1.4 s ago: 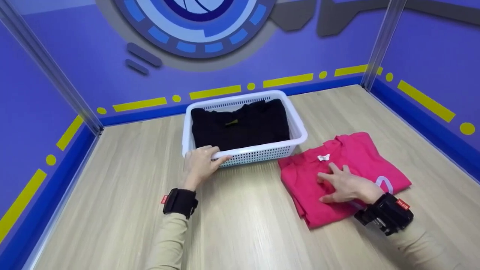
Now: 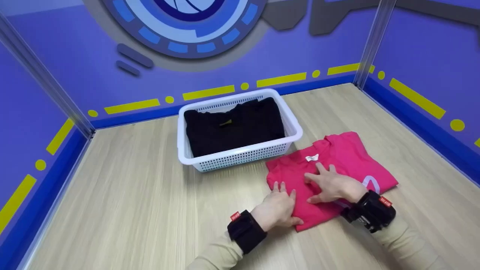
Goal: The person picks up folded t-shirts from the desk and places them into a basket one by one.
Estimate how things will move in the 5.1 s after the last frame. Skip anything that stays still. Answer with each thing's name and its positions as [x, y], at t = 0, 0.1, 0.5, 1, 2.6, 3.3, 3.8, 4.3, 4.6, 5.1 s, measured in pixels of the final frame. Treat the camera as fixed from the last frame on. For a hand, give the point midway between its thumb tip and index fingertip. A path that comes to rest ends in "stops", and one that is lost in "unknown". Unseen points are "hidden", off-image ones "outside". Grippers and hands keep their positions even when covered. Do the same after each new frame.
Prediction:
folded pink t-shirt with star print: [330, 179] [326, 180] [308, 184] [303, 185] [265, 197] [267, 200] [269, 204] [267, 193] [266, 192] [260, 164]
left hand: [301, 209] [297, 210] [277, 213] [284, 209] unknown
right hand: [309, 194] [304, 195] [287, 197] [312, 182] [285, 185] [297, 173] [295, 176] [300, 167] [300, 164] [306, 144]

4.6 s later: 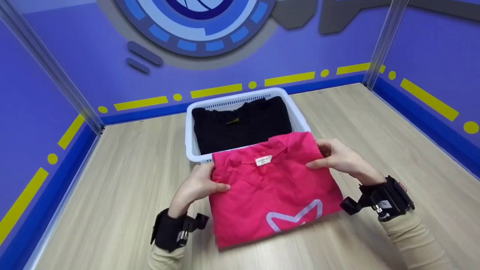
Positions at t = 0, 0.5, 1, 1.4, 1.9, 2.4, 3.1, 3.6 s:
folded pink t-shirt with star print: [272, 191] [267, 163] [268, 154] [268, 153] [267, 153] [263, 141] [245, 109] [245, 121]
left hand: [229, 182] [223, 165] [219, 159] [218, 159] [218, 159] [212, 146] [199, 108] [205, 121]
right hand: [308, 163] [314, 143] [318, 136] [319, 136] [318, 136] [315, 123] [289, 93] [285, 111]

